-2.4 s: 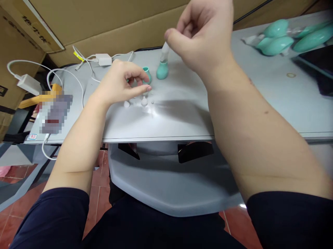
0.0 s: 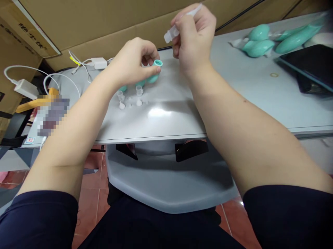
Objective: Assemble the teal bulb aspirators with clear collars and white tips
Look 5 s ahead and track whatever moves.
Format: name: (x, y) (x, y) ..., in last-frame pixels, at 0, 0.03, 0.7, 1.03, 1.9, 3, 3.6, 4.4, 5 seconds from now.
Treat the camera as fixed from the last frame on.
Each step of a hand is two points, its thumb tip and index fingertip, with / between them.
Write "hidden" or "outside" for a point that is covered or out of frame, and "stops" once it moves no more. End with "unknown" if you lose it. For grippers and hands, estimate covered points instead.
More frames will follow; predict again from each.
teal bulb: (155, 72) (155, 72) (157, 79) stops
white cone tip: (188, 17) (188, 17) (160, 42) (150, 54) hidden (160, 100) stops
clear plastic collar: (171, 34) (170, 34) (148, 54) (140, 61) (137, 60) (142, 67) (141, 67) stops
left hand: (157, 71)/(156, 68) (157, 73)/(157, 68) (159, 65)/(157, 58) unknown
right hand: (177, 19)/(174, 24) (177, 19)/(174, 24) (151, 51)/(156, 44) (144, 59)/(142, 54) (163, 100)/(161, 101) (135, 70)/(140, 64) (140, 69)/(143, 65) (142, 72)/(148, 67) (138, 73)/(147, 65)

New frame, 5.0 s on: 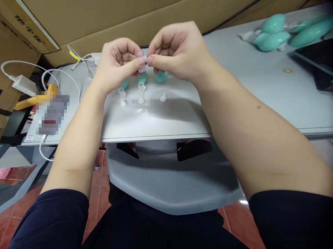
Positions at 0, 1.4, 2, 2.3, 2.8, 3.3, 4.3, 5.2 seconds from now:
white cone tip: (163, 98) (163, 98) (163, 98) (163, 98) (153, 48) (152, 56) (149, 46) (151, 51)
clear plastic collar: (143, 64) (161, 88) (159, 86) stops
left hand: (147, 66)/(140, 58) (157, 92)/(156, 88) (159, 88)/(159, 78) (162, 99)/(163, 98) (155, 46)/(146, 49) (153, 58)/(144, 58) outside/(174, 21) (152, 56)/(147, 54)
right hand: (141, 68)/(151, 59) (176, 88)/(168, 90) (179, 80)/(175, 84) (179, 69)/(174, 73) (165, 55)/(153, 51) (153, 57)/(152, 52) (148, 46)/(150, 42) (169, 48)/(160, 47)

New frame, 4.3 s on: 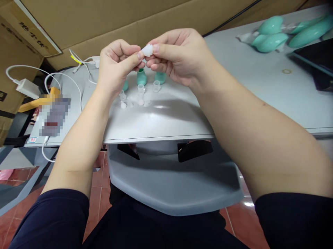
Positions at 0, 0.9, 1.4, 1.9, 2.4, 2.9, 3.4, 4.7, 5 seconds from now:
white cone tip: (148, 50) (150, 55) (158, 98) stops
white cone tip: (123, 104) (123, 104) (123, 104) (123, 104) (123, 104) (123, 104) (123, 104) (136, 50) (138, 58)
left hand: outside/(171, 27) (151, 59)/(146, 57) (151, 97)/(156, 101) (152, 97)/(162, 97) (89, 27)/(99, 46) (100, 40)/(104, 51) (127, 93)/(115, 88) (138, 56)/(135, 45) (138, 60)/(134, 57)
right hand: (147, 50)/(149, 47) (168, 51)/(159, 51) (173, 95)/(167, 97) (174, 95)/(165, 92) (168, 41)/(173, 54) (157, 51)/(162, 64) (133, 98)/(130, 100) (141, 60)/(141, 61) (135, 54)/(144, 57)

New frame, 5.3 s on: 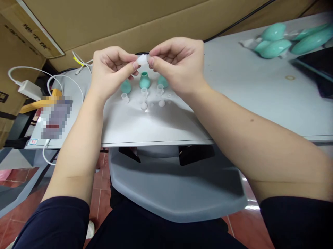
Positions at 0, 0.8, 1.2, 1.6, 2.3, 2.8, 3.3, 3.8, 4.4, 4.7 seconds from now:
white cone tip: (142, 61) (142, 62) (143, 63) (144, 65) (144, 69) (144, 71) (131, 94) (122, 110) stops
clear plastic collar: (125, 98) (125, 98) (125, 98) (125, 98) (125, 98) (125, 98) (125, 98) (125, 98) (126, 98) (133, 75)
left hand: (142, 63)/(134, 63) (147, 65)/(135, 64) (144, 67)/(135, 64) (148, 69)/(138, 66) (147, 72)/(141, 69) (147, 72)/(138, 69) (117, 99)/(119, 99) (121, 109)/(118, 106) (127, 101)/(127, 99) (136, 79)/(132, 73)
right hand: (141, 59)/(149, 57) (141, 56)/(149, 60) (142, 54)/(149, 61) (145, 67)/(147, 59) (144, 71)/(148, 66) (139, 72)/(149, 67) (134, 95)/(133, 98) (138, 102)/(137, 102) (137, 91)/(134, 97) (137, 73)/(140, 75)

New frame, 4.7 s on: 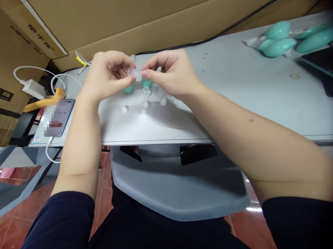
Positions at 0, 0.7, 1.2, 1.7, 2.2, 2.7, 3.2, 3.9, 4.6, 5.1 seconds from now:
clear plastic collar: (135, 74) (138, 68) (139, 69) (140, 69) (145, 63) (144, 67) (144, 73) (139, 77) (154, 59) (152, 58)
teal bulb: (129, 89) (129, 89) (129, 89) (129, 89) (129, 89) (129, 89) (129, 89) (128, 86) (128, 84) (129, 81)
left hand: (138, 78)/(134, 72) (164, 100)/(164, 80) (160, 92)/(166, 77) (142, 74)/(145, 70) (146, 73)/(140, 57) (147, 72)/(143, 60) (149, 74)/(142, 67) (145, 83)/(141, 66) (133, 86)/(129, 83) unknown
right hand: (140, 72)/(143, 74) (139, 67)/(145, 66) (137, 67)/(146, 68) (139, 70)/(147, 69) (144, 76)/(145, 61) (138, 79)/(145, 67) (131, 83)/(150, 75) (134, 85)/(150, 77) (150, 66)/(152, 51) (147, 65)/(154, 53)

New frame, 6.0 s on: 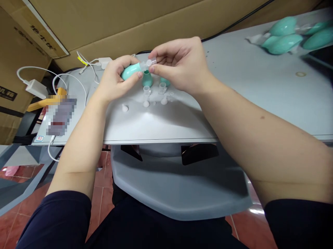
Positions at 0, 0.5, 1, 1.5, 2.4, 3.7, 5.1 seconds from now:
white cone tip: (125, 108) (125, 108) (125, 108) (125, 108) hidden (148, 60) (146, 66)
clear plastic collar: (148, 64) (148, 68) (147, 70) (146, 73) (139, 64) (139, 65) (140, 68)
left hand: (144, 73)/(138, 73) (142, 75)/(141, 72) (141, 78)/(142, 75) (143, 80)/(142, 76) (141, 71)/(137, 66) (139, 71)/(142, 66) (145, 72)/(144, 68)
right hand: (143, 71)/(148, 61) (141, 80)/(149, 64) (141, 82)/(147, 67) (139, 78)/(144, 70) (126, 109)/(119, 109) (144, 67)/(149, 58) (140, 71)/(147, 62)

